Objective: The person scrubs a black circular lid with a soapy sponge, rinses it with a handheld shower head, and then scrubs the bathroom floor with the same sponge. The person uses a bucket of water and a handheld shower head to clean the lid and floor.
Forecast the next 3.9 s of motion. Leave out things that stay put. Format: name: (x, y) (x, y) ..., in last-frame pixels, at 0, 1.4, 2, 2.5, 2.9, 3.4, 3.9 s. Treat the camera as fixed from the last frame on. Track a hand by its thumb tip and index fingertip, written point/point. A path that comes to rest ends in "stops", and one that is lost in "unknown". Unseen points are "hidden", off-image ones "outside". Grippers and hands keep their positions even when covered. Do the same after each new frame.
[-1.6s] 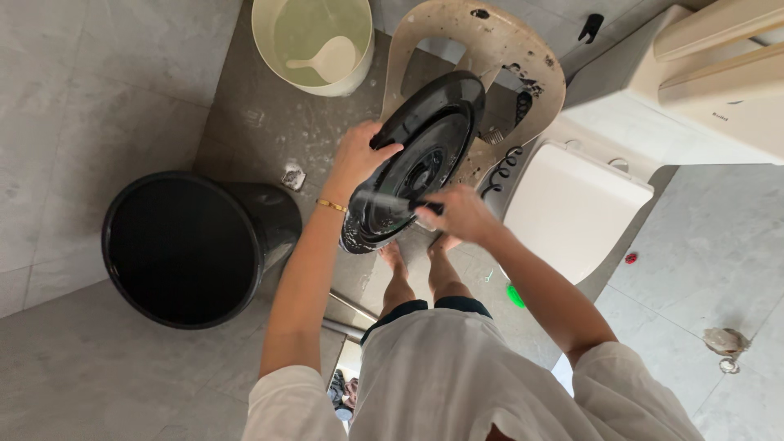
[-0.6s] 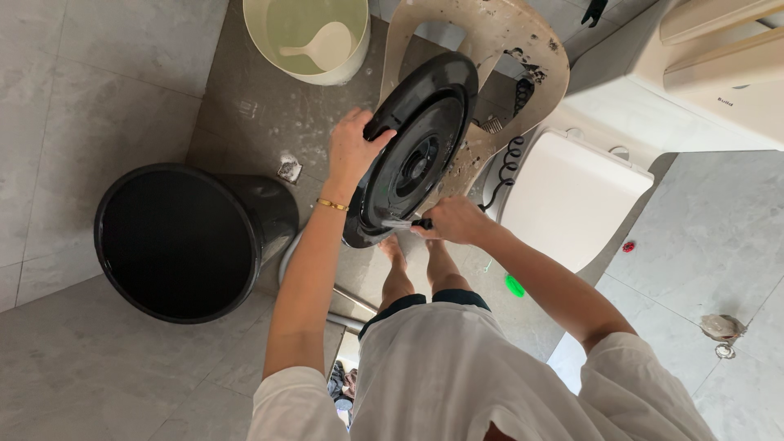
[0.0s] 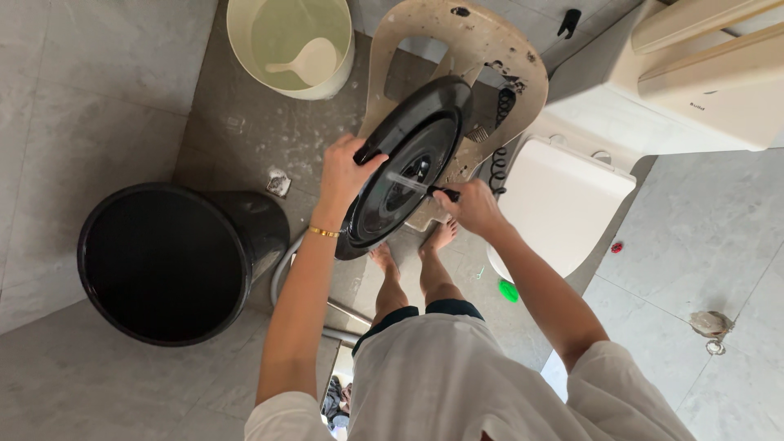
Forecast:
black handheld sprayer with coiled hose: (445, 194) (503, 146) (517, 149) (490, 189) (463, 193) (464, 183) (475, 190)
left hand: (384, 157)/(368, 144) (378, 156)/(366, 138) (380, 158)/(368, 138) (373, 158)/(361, 137) (390, 161)/(375, 141) (383, 147)/(369, 130) (353, 139)/(335, 131)
right hand: (428, 201)/(438, 197) (490, 141)/(504, 155) (505, 141)/(521, 163) (479, 181)/(489, 199) (454, 189)/(460, 189) (450, 178)/(457, 182) (467, 184)/(470, 184)

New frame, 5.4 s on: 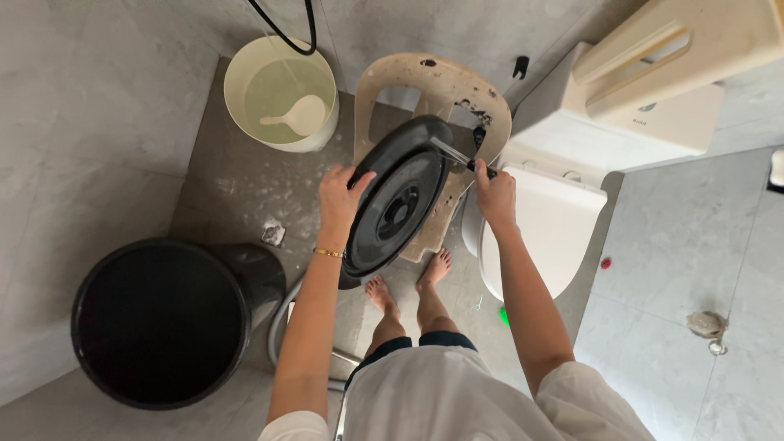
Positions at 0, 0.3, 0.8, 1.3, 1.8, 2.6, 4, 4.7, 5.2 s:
black round lid: (396, 203) (407, 201) (402, 204) (400, 197) (407, 196) (405, 205) (371, 248) (370, 259) (380, 260)
black handheld sprayer with coiled hose: (484, 169) (438, 210) (460, 204) (401, 281) (432, 224) (496, 180) (435, 280) (417, 290) (422, 261)
left hand: (373, 176)/(356, 171) (389, 181)/(370, 168) (386, 174)/(375, 165) (383, 176)/(371, 167) (384, 189)/(366, 171) (361, 205)/(343, 189) (375, 322)/(376, 323) (390, 318)/(387, 319) (394, 319)/(390, 319)
right hand: (474, 162)/(477, 178) (436, 207)/(443, 201) (439, 207)/(445, 201) (393, 286)/(403, 275) (422, 223)/(431, 219) (481, 173)/(495, 187) (427, 290)/(427, 273) (412, 301)/(415, 283) (411, 272)/(417, 257)

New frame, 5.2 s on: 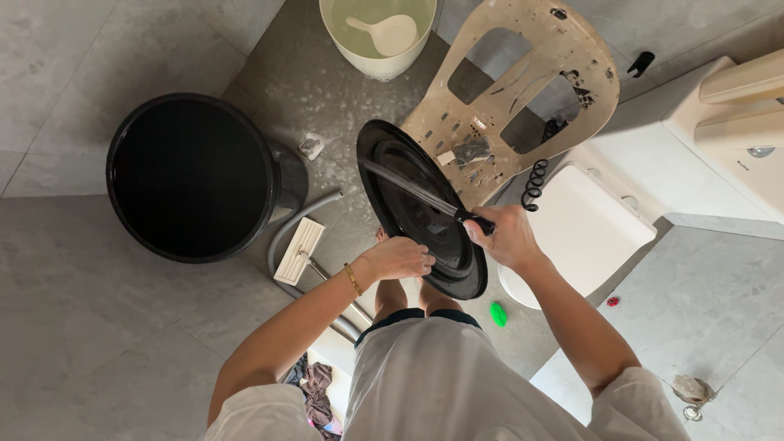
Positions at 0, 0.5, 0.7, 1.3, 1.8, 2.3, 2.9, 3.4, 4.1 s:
black round lid: (423, 208) (420, 206) (413, 204) (391, 172) (393, 159) (395, 165) (400, 163) (405, 177) (396, 170)
black handheld sprayer with coiled hose: (477, 220) (482, 193) (492, 193) (462, 245) (479, 242) (473, 246) (471, 251) (472, 206) (486, 243)
left hand: (415, 269)/(411, 268) (410, 270)/(406, 270) (404, 267)/(402, 268) (382, 244)/(383, 244) (375, 244)/(374, 244) (373, 245)/(370, 247) (372, 250)/(373, 252) (377, 256)/(380, 256) (374, 249)/(372, 250)
right hand: (463, 226)/(472, 215) (471, 193)/(480, 189) (480, 193)/(490, 193) (451, 248)/(457, 241) (465, 248)/(478, 244) (462, 253)/(468, 244) (461, 257)/(465, 246) (461, 205)/(467, 207) (476, 249)/(488, 244)

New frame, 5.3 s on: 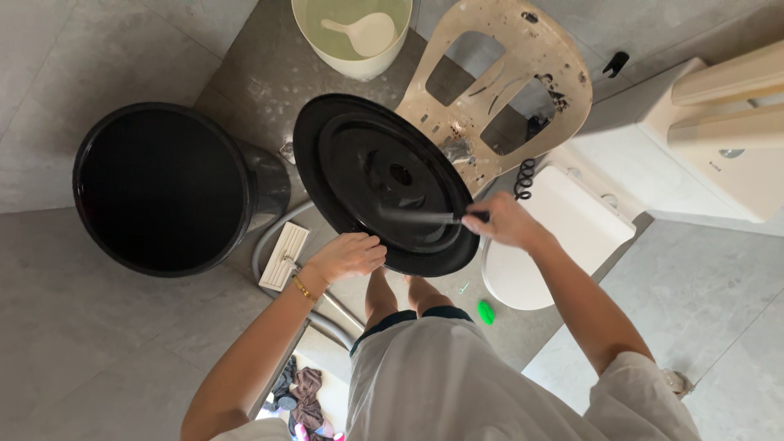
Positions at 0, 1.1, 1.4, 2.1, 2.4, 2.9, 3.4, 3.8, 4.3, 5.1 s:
black round lid: (387, 184) (398, 190) (390, 190) (364, 210) (363, 180) (378, 178) (379, 186) (376, 185) (372, 180) (388, 131)
black handheld sprayer with coiled hose: (477, 217) (476, 208) (479, 234) (457, 230) (470, 216) (465, 217) (440, 243) (440, 226) (445, 206) (657, 142)
left hand: (369, 261)/(370, 261) (384, 264)/(383, 263) (385, 252)/(385, 250) (363, 196)/(352, 196) (364, 201)/(353, 203) (375, 203)/(356, 204) (376, 203)/(359, 203) (373, 205)/(358, 204) (367, 214)/(355, 213) (367, 183)/(339, 201)
right hand: (467, 218)/(474, 209) (469, 209)/(472, 200) (472, 239)/(474, 223) (449, 235)/(449, 222) (461, 227)/(460, 219) (453, 224)/(459, 223) (433, 239)/(438, 236) (433, 225)/(434, 219) (435, 213)/(442, 207) (652, 126)/(639, 134)

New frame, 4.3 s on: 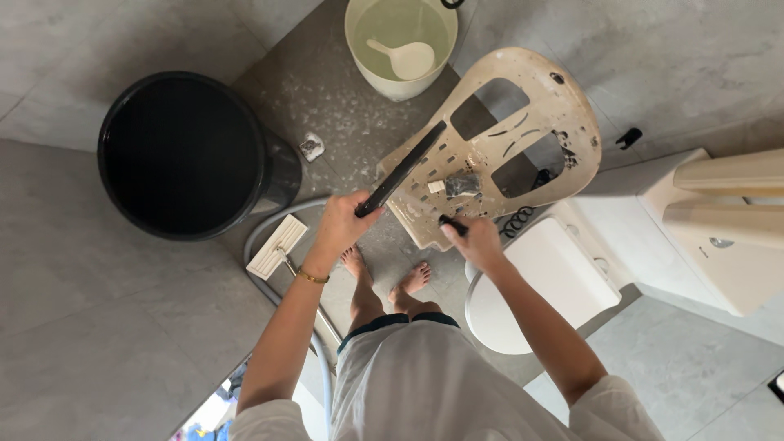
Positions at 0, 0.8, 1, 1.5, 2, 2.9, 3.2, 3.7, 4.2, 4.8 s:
black round lid: (394, 180) (405, 142) (416, 134) (448, 113) (455, 100) (338, 114) (237, 139) (263, 158) (246, 112) (239, 119)
black handheld sprayer with coiled hose: (453, 225) (656, 225) (687, 195) (698, 159) (690, 154) (675, 138) stops
left hand: (380, 209)/(369, 206) (393, 179)/(364, 188) (424, 151)/(400, 163) (474, 133)/(457, 154) (488, 128)/(471, 147) (304, 182)/(295, 206) (195, 235)/(191, 247) (220, 231)/(215, 229) (219, 194)/(219, 208) (213, 198)/(198, 213)
right hand: (440, 229)/(448, 227) (659, 209)/(645, 213) (693, 181)/(677, 184) (707, 145)/(694, 148) (693, 140)/(685, 141) (450, 168)/(446, 164) (389, 154)/(375, 171) (343, 125)/(353, 133) (315, 86)/(334, 86) (316, 100)/(334, 89)

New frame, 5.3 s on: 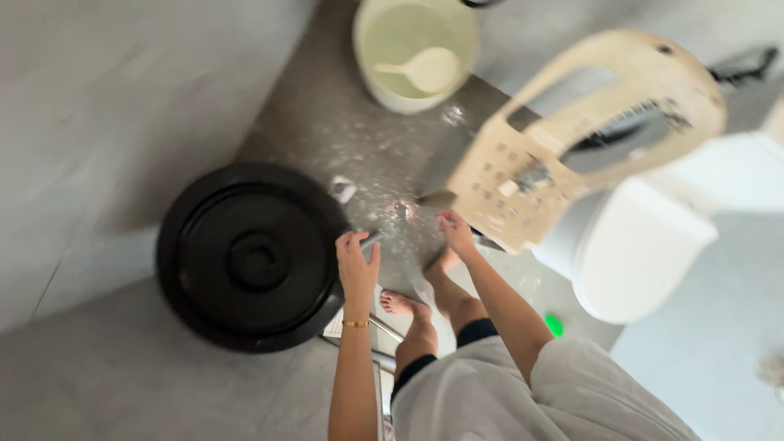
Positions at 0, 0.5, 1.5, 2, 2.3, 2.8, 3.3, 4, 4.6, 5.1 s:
gray soapy sponge: (532, 176) (532, 176) (609, 178) (722, 267) (764, 367) outside outside outside outside outside
left hand: (377, 244)/(365, 235) (483, 219)/(482, 213) (508, 198)/(506, 195) (600, 256)/(592, 253) (645, 314)/(637, 319) (707, 401)/(691, 387) (731, 381)/(713, 368) (727, 337)/(735, 346) (741, 315)/(740, 319) (710, 291)/(708, 289)
right hand: (440, 216)/(439, 213) (532, 207)/(534, 211) (534, 196)/(547, 194) (605, 267)/(606, 261) (634, 338)/(636, 328) (695, 414)/(686, 400) (694, 388)/(687, 376) (769, 375)/(758, 365) (752, 344)/(745, 332) (742, 321)/(734, 308)

